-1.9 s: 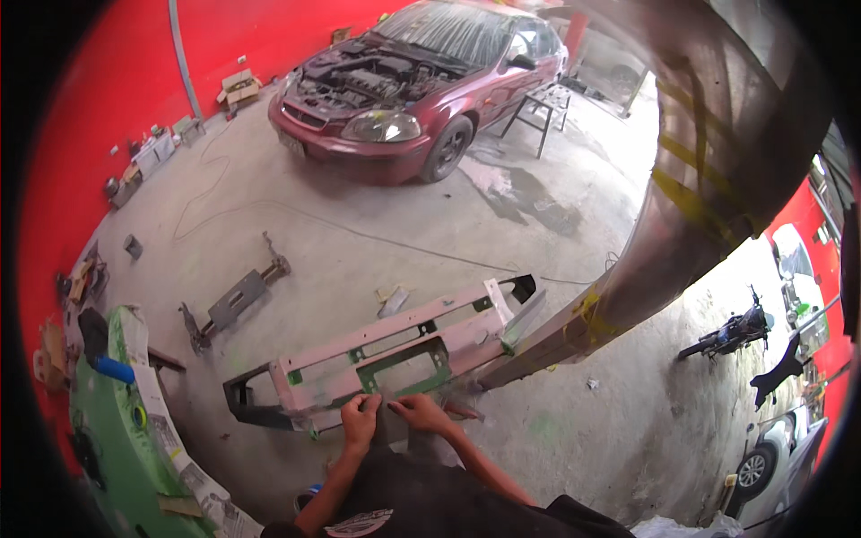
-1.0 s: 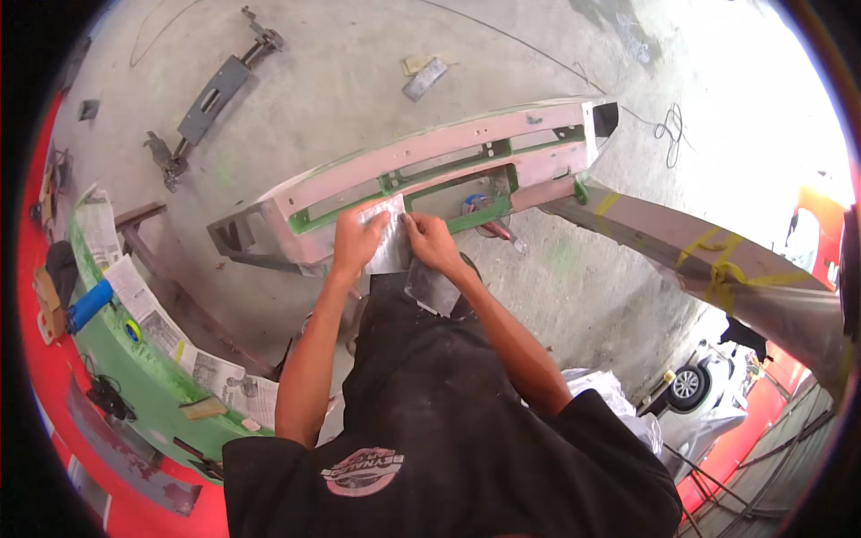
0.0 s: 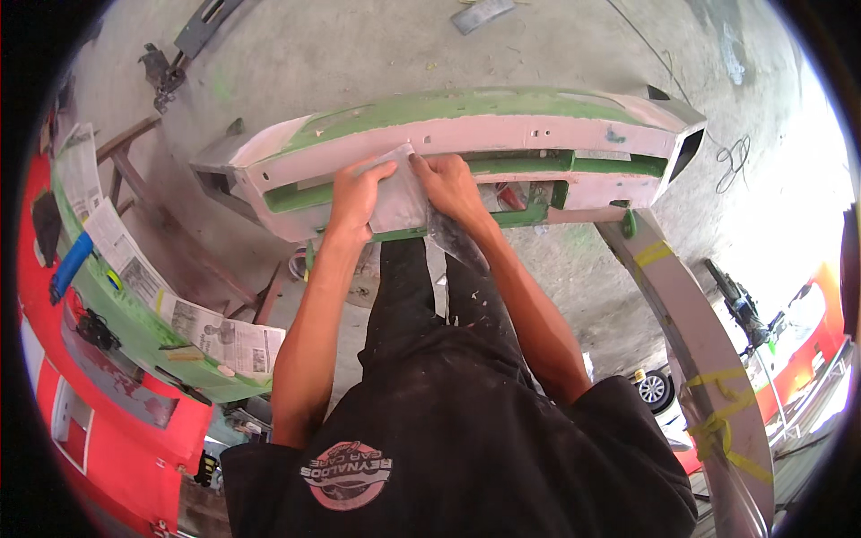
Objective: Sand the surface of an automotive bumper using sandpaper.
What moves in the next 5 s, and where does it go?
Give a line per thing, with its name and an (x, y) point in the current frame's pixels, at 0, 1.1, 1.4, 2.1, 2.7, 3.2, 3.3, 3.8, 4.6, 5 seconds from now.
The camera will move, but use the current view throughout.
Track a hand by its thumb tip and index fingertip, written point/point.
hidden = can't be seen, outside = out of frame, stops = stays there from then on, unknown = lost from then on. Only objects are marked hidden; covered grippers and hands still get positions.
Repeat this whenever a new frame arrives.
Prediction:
light grey square sheet: (397, 192) (453, 176) (474, 162) (446, 215) (361, 162) hidden hidden hidden hidden (336, 148)
dark grey rectangular sheet: (456, 241) (518, 112) (500, 85) (514, 244) (348, 267) (336, 245) (333, 242) (334, 242) (329, 239) (336, 237)
left hand: (394, 165)/(396, 152) (430, 157)/(442, 144) (448, 145)/(456, 134) (416, 190)/(431, 173) (364, 161)/(368, 145) (377, 143)/(380, 136) (378, 140)/(384, 133) (375, 138)/(380, 132) (374, 145)/(373, 137) (362, 124)/(364, 110)
right hand: (413, 158)/(426, 180) (433, 144)/(454, 123) (438, 137)/(450, 113) (432, 179)/(454, 182) (361, 163)/(333, 181) (368, 141)/(326, 167) (363, 138)/(323, 162) (359, 140)/(329, 161) (341, 150)/(320, 155) (357, 143)/(323, 160)

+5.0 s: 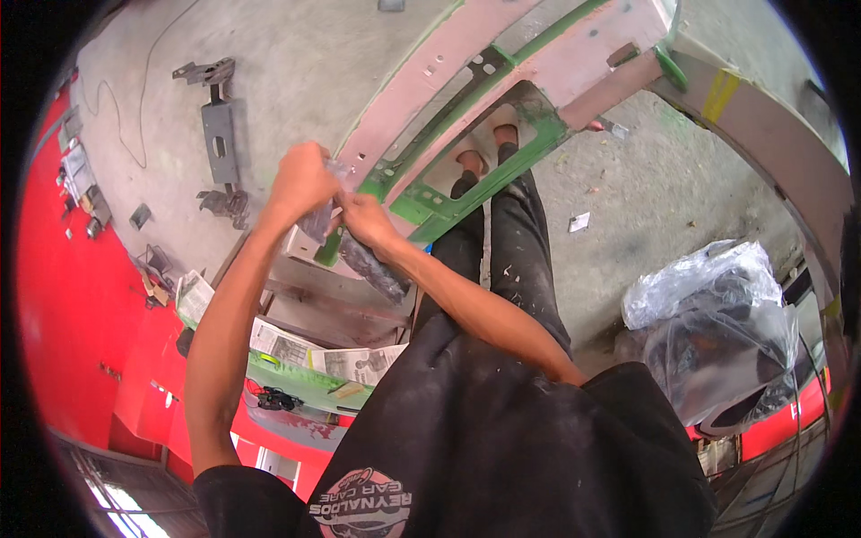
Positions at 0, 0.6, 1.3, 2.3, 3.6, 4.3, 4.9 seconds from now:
light grey square sheet: (323, 204) (330, 215) (331, 216) (338, 214) (331, 228) hidden hidden
dark grey rectangular sheet: (373, 265) (390, 277) (384, 275) (391, 275) (402, 281) (379, 274) (364, 275)
left hand: (326, 175)/(324, 162) (332, 185)/(327, 172) (332, 183)/(328, 167) (337, 187)/(334, 174) (328, 204)/(331, 193) (336, 182)/(337, 170) (337, 187)/(331, 181)
right hand: (336, 189)/(328, 215) (343, 196)/(343, 225) (342, 191)/(334, 222) (343, 197)/(335, 227) (348, 202)/(346, 220) (336, 190)/(325, 215) (319, 201)/(307, 209)

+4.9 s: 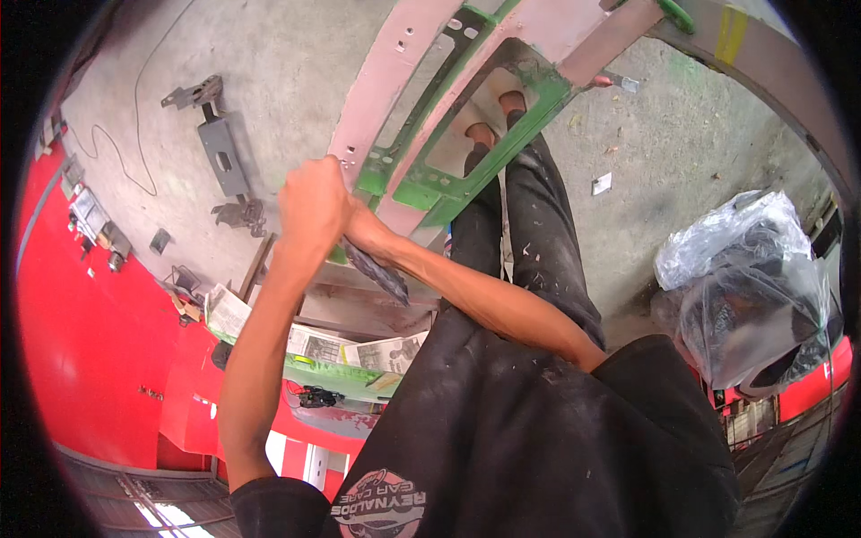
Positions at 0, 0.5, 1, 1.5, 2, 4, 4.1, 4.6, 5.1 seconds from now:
light grey square sheet: hidden (324, 210) (322, 209) (340, 216) (394, 213) (403, 165) (410, 166) (413, 200) (390, 272)
dark grey rectangular sheet: (377, 270) (388, 268) (403, 269) (424, 267) (472, 231) (434, 247) (440, 244) (494, 238) (478, 204)
left hand: (332, 185)/(326, 180) (321, 177)/(317, 160) (320, 188)/(327, 181) (335, 193)/(342, 185) (366, 198)/(379, 185) (392, 174)/(392, 157) (385, 174)/(392, 154) (380, 195)/(390, 180) (365, 268)/(371, 256)
right hand: (319, 202)/(309, 211) (334, 191)/(327, 218) (343, 188)/(346, 219) (360, 193)/(365, 208) (377, 185)/(400, 194) (383, 199)/(371, 173) (385, 194)/(377, 165) (431, 201)/(444, 174) (417, 232)/(365, 207)

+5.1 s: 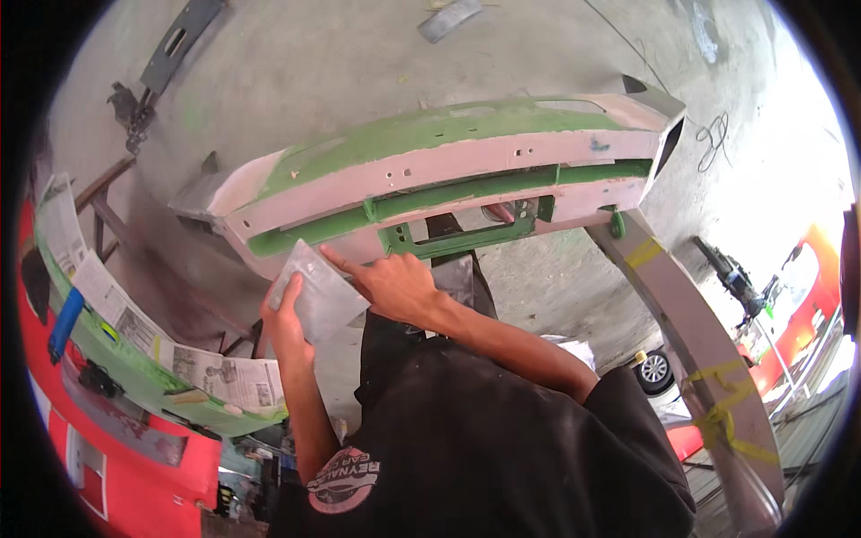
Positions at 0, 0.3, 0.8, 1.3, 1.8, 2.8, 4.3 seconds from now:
light grey square sheet: (318, 293) (301, 289) (325, 230) (338, 192) (331, 195) (336, 198) (334, 157)
dark grey rectangular sheet: (452, 278) (451, 294) (426, 355) (448, 378) (441, 369) (437, 364) (419, 359)
left hand: (298, 276)/(297, 265) (276, 271)/(278, 259) (332, 202)/(325, 185) (358, 173)/(357, 155) (357, 168)/(359, 149) (351, 174)/(343, 169) (380, 137)/(379, 123)
right hand: (366, 270)/(346, 219) (363, 260)/(365, 210) (408, 304)/(414, 301) (446, 328)/(447, 327) (444, 324)/(443, 324) (442, 320)/(439, 320) (430, 317)/(424, 318)

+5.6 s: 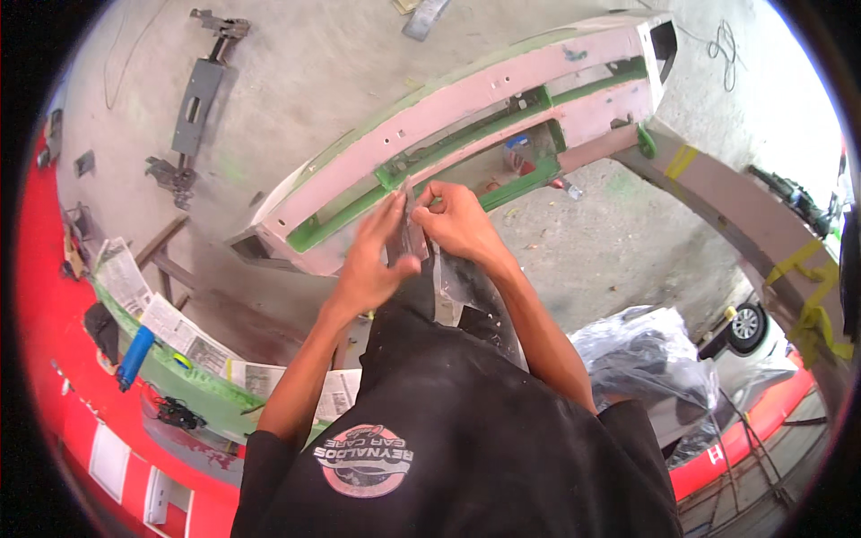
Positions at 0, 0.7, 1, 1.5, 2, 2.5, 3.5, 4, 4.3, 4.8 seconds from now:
light grey square sheet: (408, 234) (394, 188) (396, 182) (397, 181) (398, 185) (399, 184) (401, 176) (392, 171) (387, 168) (378, 184)
dark grey rectangular sheet: (461, 281) (469, 244) (472, 243) (475, 241) (475, 240) (475, 240) (468, 246) (451, 250) (425, 254) (436, 250)
left hand: (414, 250)/(385, 196) (405, 193)/(408, 195) (407, 188)/(411, 194) (411, 187)/(413, 193) (411, 190)/(412, 198) (411, 189)/(412, 198) (412, 181)/(412, 186) (398, 182)/(399, 187) (389, 179)/(383, 171) (386, 191)/(388, 198)
right hand: (417, 215)/(423, 219) (413, 170)/(420, 193) (409, 167)/(412, 193) (412, 168)/(411, 196) (412, 171)/(413, 199) (412, 170)/(410, 196) (410, 169)/(407, 193) (403, 162)/(400, 186) (398, 161)/(383, 182) (398, 163)/(391, 188)

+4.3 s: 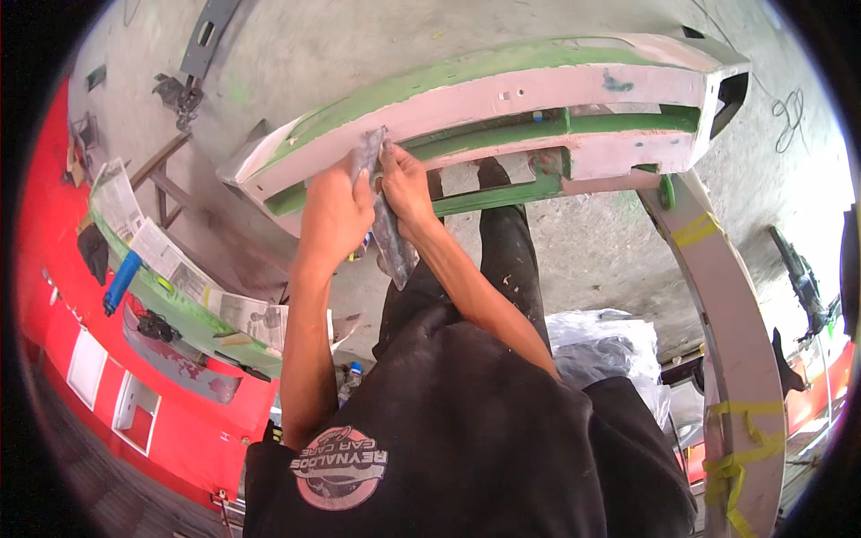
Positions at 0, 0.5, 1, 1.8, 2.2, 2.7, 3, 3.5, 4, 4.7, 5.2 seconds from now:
light grey square sheet: (366, 159) (354, 173) (365, 163) (373, 149) (382, 161) (335, 165) (330, 178) (322, 178) (323, 186) (333, 190) (339, 180)
dark grey rectangular sheet: (393, 246) (405, 244) (420, 241) (393, 241) (382, 236) (395, 242) (412, 216) (402, 204) (393, 197) (403, 175) (401, 188)
left hand: (363, 173)/(361, 160) (360, 183)/(363, 188) (377, 176)/(382, 177) (377, 164)/(376, 158) (365, 178)/(374, 152) (340, 179)/(338, 166) (333, 194)/(333, 179) (328, 194)/(330, 187) (331, 200)/(333, 193) (343, 206)/(343, 200) (349, 196)/(351, 192)
right hand: (386, 142)/(367, 163) (384, 147)/(374, 169) (390, 142)/(382, 168) (391, 133)/(369, 145) (385, 134)/(365, 151) (402, 148)/(417, 134) (414, 127)/(408, 128) (417, 110)/(408, 122) (414, 103)/(407, 107) (407, 112)/(407, 116) (405, 114)/(400, 123)

